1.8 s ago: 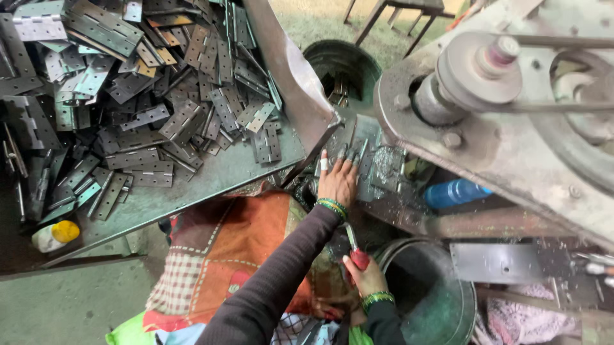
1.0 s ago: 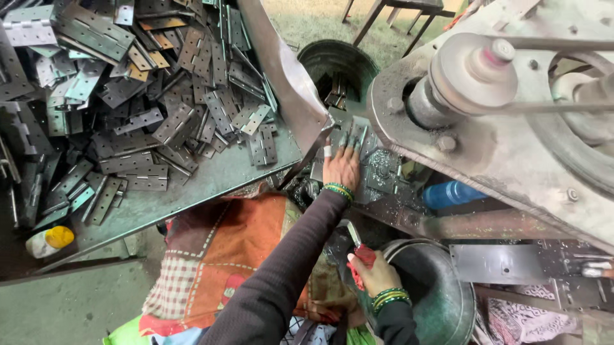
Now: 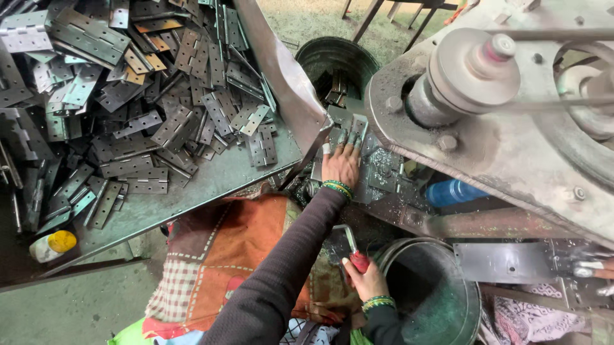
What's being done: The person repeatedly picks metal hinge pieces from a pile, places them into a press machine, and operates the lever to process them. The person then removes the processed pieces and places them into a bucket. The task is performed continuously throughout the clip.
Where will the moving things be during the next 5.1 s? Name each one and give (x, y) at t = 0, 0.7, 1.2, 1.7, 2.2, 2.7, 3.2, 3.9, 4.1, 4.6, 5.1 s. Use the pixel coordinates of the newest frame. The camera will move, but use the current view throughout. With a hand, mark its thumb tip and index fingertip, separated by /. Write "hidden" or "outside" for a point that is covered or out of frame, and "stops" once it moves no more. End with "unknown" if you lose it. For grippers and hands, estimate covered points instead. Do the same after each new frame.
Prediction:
red-handled press lever: (355, 254) (358, 252) (361, 249) (358, 248) (359, 251) (365, 245) (361, 250) (363, 246) (357, 253) (364, 248) (366, 243)
steel butt hinge: (355, 132) (356, 133) (356, 199) (352, 178) (355, 168) (356, 169) (358, 165) (361, 150) stops
left hand: (354, 159)/(355, 148) (349, 155)/(358, 136) (344, 210)/(350, 202) (368, 203)/(367, 187) (353, 190)/(351, 165) (352, 192)/(352, 171) (351, 184)/(350, 169) (352, 172)/(354, 158) (355, 169)/(354, 154) (350, 177)/(354, 160) (350, 180)/(353, 163)
right hand: (344, 261)/(354, 265) (350, 263)/(361, 267) (350, 255)/(367, 259) (348, 258)/(366, 259) (350, 257)/(368, 256) (358, 255)/(379, 256) (353, 259)/(371, 262) (355, 257)/(374, 260) (347, 259)/(363, 256) (356, 256)/(375, 258) (357, 253)/(379, 254)

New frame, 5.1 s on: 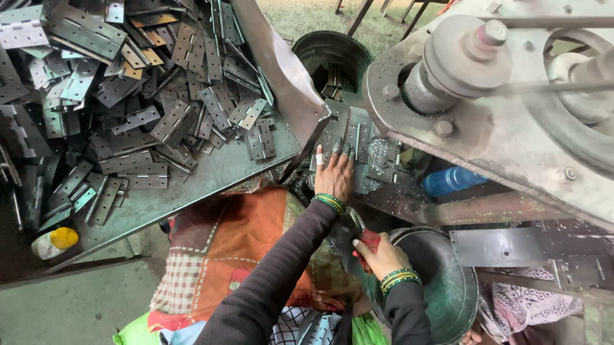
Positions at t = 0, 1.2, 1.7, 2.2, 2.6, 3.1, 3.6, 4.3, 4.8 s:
red-handled press lever: (365, 234) (364, 239) (364, 236) (362, 236) (360, 236) (359, 238) (361, 234) (361, 239) (355, 245)
shiny steel butt hinge: (252, 114) (252, 114) (252, 114) (255, 112) (244, 124) (339, 181) (350, 174) (353, 160) (356, 149)
left hand: (348, 172)/(350, 156) (332, 182)/(336, 169) (253, 125)/(246, 110) (245, 121)/(245, 114) (237, 133)/(231, 134) (323, 195)/(329, 192) (349, 205)/(341, 188) (345, 177)/(348, 159) (349, 167)/(350, 152)
right hand: (357, 244)/(378, 244) (355, 250)/(371, 251) (356, 247)/(375, 246) (353, 245)/(371, 245) (352, 246)/(368, 247) (349, 247)/(367, 245) (352, 243)/(372, 247) (353, 250)/(371, 253) (345, 250)/(355, 246)

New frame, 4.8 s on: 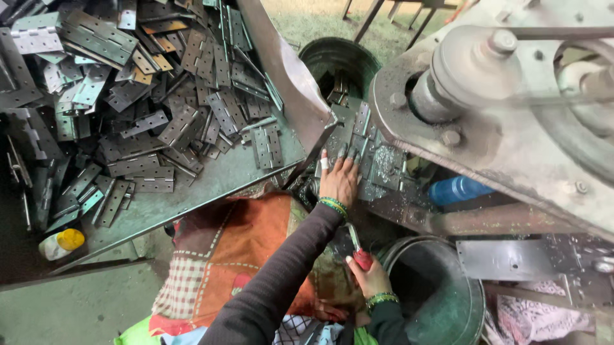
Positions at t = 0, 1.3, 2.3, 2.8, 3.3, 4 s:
red-handled press lever: (359, 252) (365, 248) (366, 245) stops
shiny steel butt hinge: (362, 156) (364, 143) (362, 154) (364, 178) (363, 174) (360, 171)
left hand: (354, 173)/(356, 159) (353, 164)/(356, 150) (355, 204)/(352, 172) (357, 216)/(349, 185) (363, 188)/(363, 174) (358, 194)/(352, 171)
right hand: (349, 257)/(359, 254) (357, 257)/(375, 259) (356, 253)/(373, 254) (352, 251)/(371, 256) (351, 253)/(367, 252) (356, 252)/(376, 253)

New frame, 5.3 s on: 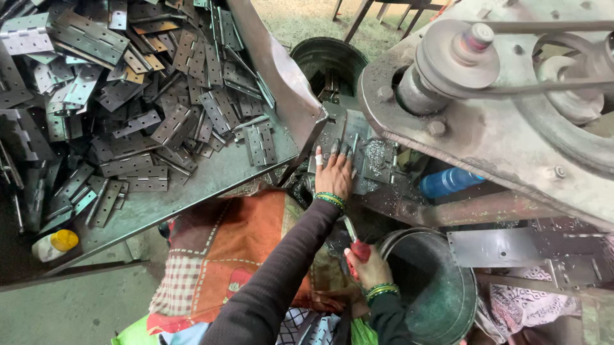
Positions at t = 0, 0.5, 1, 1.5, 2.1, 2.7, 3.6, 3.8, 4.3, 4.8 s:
shiny steel butt hinge: (354, 152) (354, 144) (356, 138) (355, 134) hidden hidden hidden hidden hidden hidden
steel butt hinge: (260, 146) (260, 146) (260, 146) (260, 146) (260, 146) (251, 141) (299, 157) (341, 166) (350, 166) (351, 161)
left hand: (345, 170)/(347, 157) (346, 165)/(347, 154) (347, 168)/(347, 152) (347, 170)/(347, 155) (309, 173)/(310, 158) (262, 145)/(251, 130) (291, 165)/(294, 154) (341, 192)/(351, 166) (348, 190)/(343, 166) (342, 182)/(344, 167)
right hand: (346, 250)/(352, 260) (353, 252)/(368, 255) (354, 251)/(367, 255) (344, 250)/(354, 247) (348, 250)/(362, 251) (347, 252)/(361, 251) (342, 252)/(358, 253) (346, 251)/(356, 249) (354, 250)/(366, 256) (343, 251)/(348, 262)

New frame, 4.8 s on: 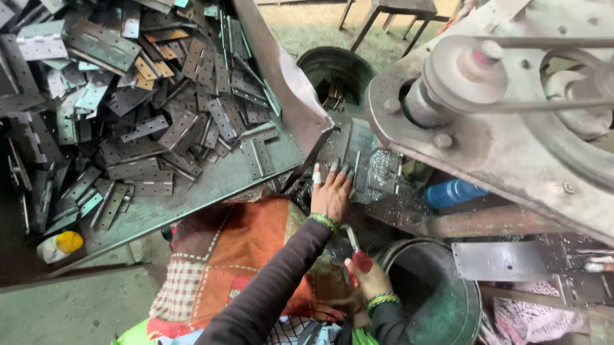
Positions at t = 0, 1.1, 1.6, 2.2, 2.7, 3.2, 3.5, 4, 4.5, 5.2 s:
steel butt hinge: (356, 169) (358, 149) (356, 136) (358, 136) (357, 135) (359, 159) (356, 160) (356, 188) (360, 176) (355, 173)
left hand: (346, 190)/(348, 175) (347, 170)/(350, 157) (351, 161)/(354, 150) (353, 160)/(355, 150) (356, 164)/(357, 151) (358, 195)/(351, 165) (354, 208)/(348, 172) (350, 229)/(349, 195) (364, 182)/(360, 174) (352, 198)/(346, 174)
right hand: (345, 259)/(350, 270) (342, 260)/(353, 257) (343, 262)/(355, 258) (344, 262)/(356, 259) (344, 262)/(352, 262) (350, 258)/(367, 262) (351, 256)/(370, 257) (353, 256)/(374, 262) (355, 254)/(369, 258) (356, 253)/(375, 255)

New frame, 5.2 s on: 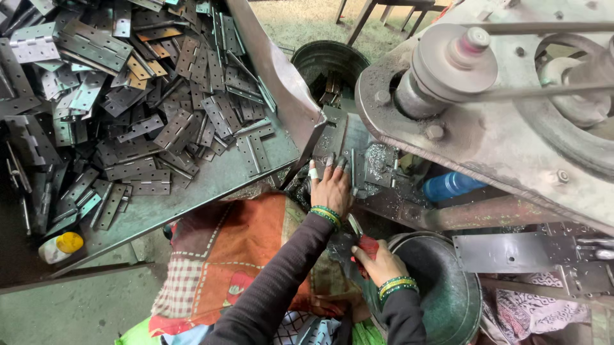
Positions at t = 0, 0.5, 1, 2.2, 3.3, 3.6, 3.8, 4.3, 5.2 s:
red-handled press lever: (364, 239) (360, 247) (354, 250) (356, 250) (362, 244) (361, 244) (361, 243) (359, 244) (357, 246)
steel butt hinge: (353, 169) (354, 165) (357, 157) (357, 146) (357, 108) hidden hidden hidden hidden
steel butt hinge: (253, 155) (253, 155) (253, 155) (253, 155) (253, 155) (253, 155) (253, 155) (257, 150) (348, 172)
left hand: (351, 193)/(345, 170) (347, 185)/(348, 172) (348, 176)/(349, 164) (347, 174)/(349, 160) (353, 174)/(351, 155) (273, 166)/(263, 146) (264, 157)/(231, 134) (262, 153)/(244, 145) (353, 194)/(345, 170)
right hand: (355, 249)/(375, 250) (350, 255)/(356, 251) (345, 255)/(358, 253) (345, 255)/(358, 251) (351, 252)/(368, 252) (353, 254)/(368, 259) (351, 253)/(365, 256) (349, 252)/(364, 251) (345, 254)/(354, 263)

